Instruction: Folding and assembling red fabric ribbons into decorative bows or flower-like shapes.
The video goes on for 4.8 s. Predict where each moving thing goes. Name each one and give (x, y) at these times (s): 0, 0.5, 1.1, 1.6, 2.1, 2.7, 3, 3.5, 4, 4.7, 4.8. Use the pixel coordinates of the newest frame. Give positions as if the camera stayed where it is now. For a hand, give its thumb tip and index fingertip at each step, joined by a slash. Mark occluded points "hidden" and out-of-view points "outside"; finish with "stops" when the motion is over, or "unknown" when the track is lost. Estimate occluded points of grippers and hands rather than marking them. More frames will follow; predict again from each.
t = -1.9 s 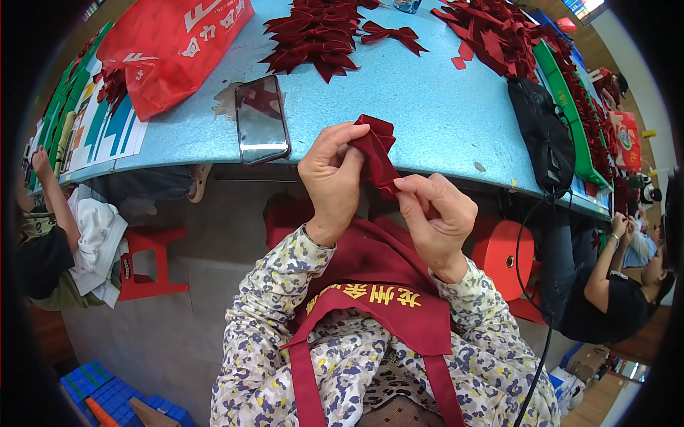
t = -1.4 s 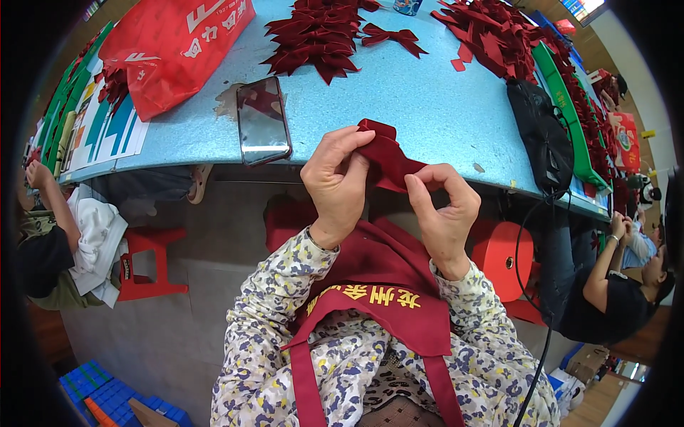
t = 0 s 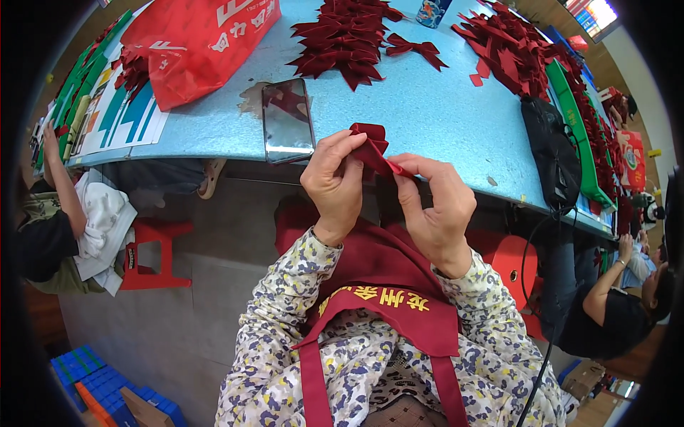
dark red velvet ribbon: (373, 151) (353, 161) (368, 160) (392, 158) (408, 160) (415, 176) (411, 175) (410, 173) (408, 175) (416, 163) (418, 161)
left hand: (357, 151)/(359, 134) (359, 162)/(346, 135) (369, 160)/(361, 135) (390, 155)/(383, 133) (403, 160)/(401, 139) (410, 170)/(421, 154) (402, 168)/(415, 152) (403, 164)/(409, 146) (388, 163)/(409, 145) (389, 155)/(411, 134) (390, 154)/(412, 133)
right hand: (396, 171)/(396, 164) (365, 181)/(353, 176) (384, 175)/(380, 165) (408, 171)/(409, 161) (423, 168)/(432, 146) (429, 183)/(433, 172) (425, 183)/(427, 170) (428, 190)/(432, 173) (418, 191)/(414, 175) (426, 171)/(430, 151) (431, 167)/(436, 149)

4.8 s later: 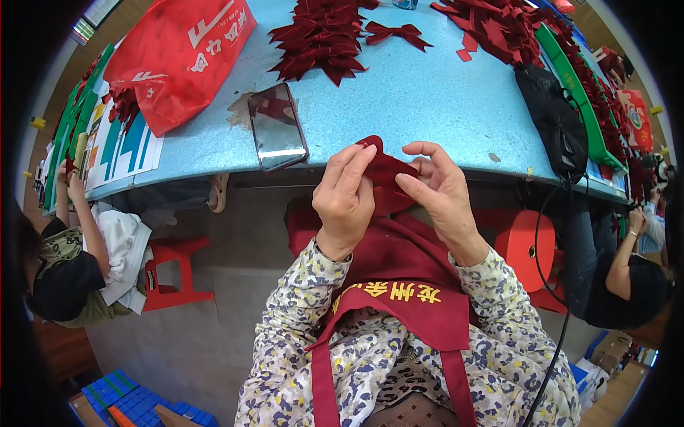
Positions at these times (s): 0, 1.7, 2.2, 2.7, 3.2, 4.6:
dark red velvet ribbon: (385, 173) (410, 121) (408, 123) (390, 120) (369, 135) (421, 131)
right hand: (399, 178)/(403, 155) (421, 132)/(432, 113) (427, 134)/(436, 128) (417, 147)/(423, 134) (376, 192)/(380, 170) (461, 161)/(465, 151)

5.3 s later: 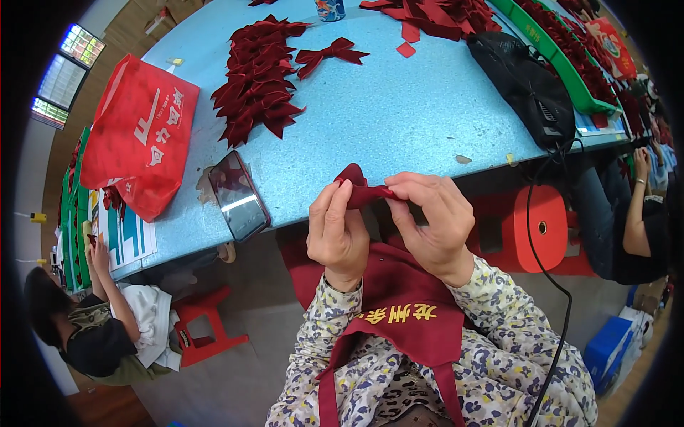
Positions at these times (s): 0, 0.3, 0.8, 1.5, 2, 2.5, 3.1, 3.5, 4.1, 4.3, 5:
dark red velvet ribbon: (361, 188) (361, 194) (357, 207) (356, 198) (334, 210) (324, 223) (323, 223) (324, 230) (317, 247) (317, 245) (335, 237)
left hand: (341, 204)/(345, 181) (344, 200)/(345, 179) (336, 205)/(335, 186) (342, 200)/(338, 185) (330, 206)/(319, 197) (332, 219)/(309, 210) (334, 225)/(299, 211) (331, 239)/(308, 229) (323, 250)/(293, 239) (324, 247)/(294, 235) (332, 225)/(314, 210)
right hand: (396, 196)/(399, 184) (391, 211)/(393, 209) (378, 219)/(383, 224) (379, 213)/(388, 209) (355, 238)/(357, 236) (343, 256)/(338, 246) (340, 237)/(332, 227) (334, 259)/(329, 253) (341, 257)/(337, 256) (340, 253)/(334, 245) (353, 240)/(348, 230)

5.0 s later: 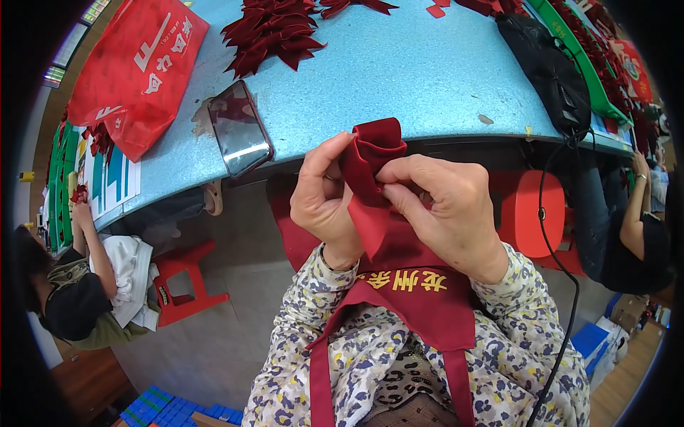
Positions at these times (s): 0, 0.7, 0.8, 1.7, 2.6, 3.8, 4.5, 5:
dark red velvet ribbon: (369, 177) (390, 180) (394, 182) (404, 182) (401, 179) (412, 182) stops
left hand: (364, 158)/(340, 132) (380, 162)/(372, 133) (381, 165)/(378, 136) (391, 169)/(403, 149) (390, 166)/(397, 149) (402, 168)/(409, 153) stops
right hand: (395, 184)/(391, 168) (411, 180)/(413, 161) (412, 181)/(417, 166) (428, 180)/(436, 171) (420, 177)/(422, 161) (427, 182)/(428, 165) stops

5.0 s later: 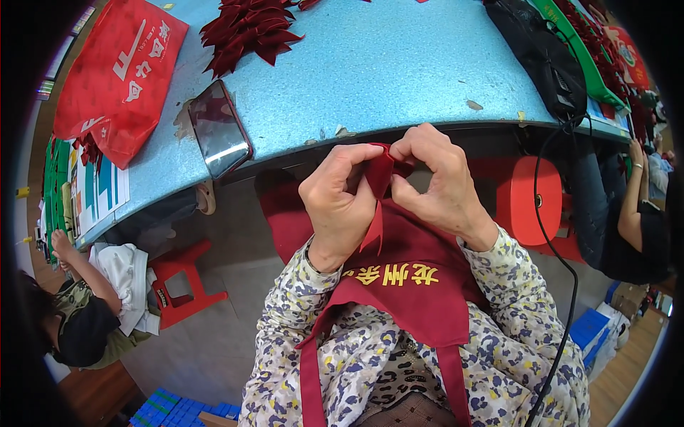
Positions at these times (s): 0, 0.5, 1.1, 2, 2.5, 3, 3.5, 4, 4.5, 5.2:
dark red velvet ribbon: (379, 177) (380, 176) (379, 175) (388, 184) (402, 189) (382, 174) (385, 176) (388, 180) (390, 172) (378, 165)
left hand: (370, 167)/(375, 149) (368, 166)/(374, 148) (367, 168)/(372, 149) (376, 178)/(377, 166) (376, 187)/(403, 175) (376, 172)/(373, 158) (379, 175)/(377, 163) (381, 173)/(387, 160) (372, 169)/(387, 153) (363, 161)/(372, 146)
right hand: (400, 174)/(404, 160) (404, 162)/(408, 151) (404, 167)/(407, 157) (423, 175)/(430, 166) (430, 181)/(434, 181) (410, 181)/(419, 171) (413, 182)/(419, 186) (413, 170)/(413, 173) (411, 160)/(413, 160) (400, 160)/(394, 161)

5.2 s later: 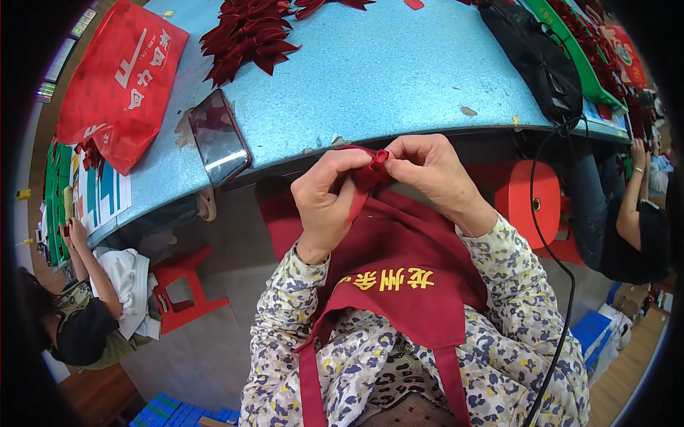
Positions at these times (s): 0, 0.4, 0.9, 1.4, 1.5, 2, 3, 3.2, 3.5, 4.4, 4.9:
dark red velvet ribbon: (369, 174) (360, 181) (340, 181) (341, 179) (343, 179) (335, 182) (323, 176) (324, 177) (329, 177) (336, 178) (338, 181)
left hand: (356, 171)/(363, 156) (345, 175)/(358, 163) (339, 174)/(337, 161) (341, 176)/(335, 158) (341, 177)/(335, 159) (330, 177)/(328, 162) (312, 172)/(306, 160) (317, 171)/(311, 159) (320, 173)/(314, 161) (329, 173)/(327, 160) (332, 176)/(328, 163)
right hand: (389, 168)/(384, 170) (385, 161)/(388, 159) (367, 196)/(362, 188) (354, 212)/(344, 207) (356, 210)/(342, 204) (350, 228)/(345, 213) (342, 216)/(342, 200) (339, 210)/(334, 200) (349, 202)/(342, 187) (353, 206)/(338, 208) (365, 198)/(358, 194)

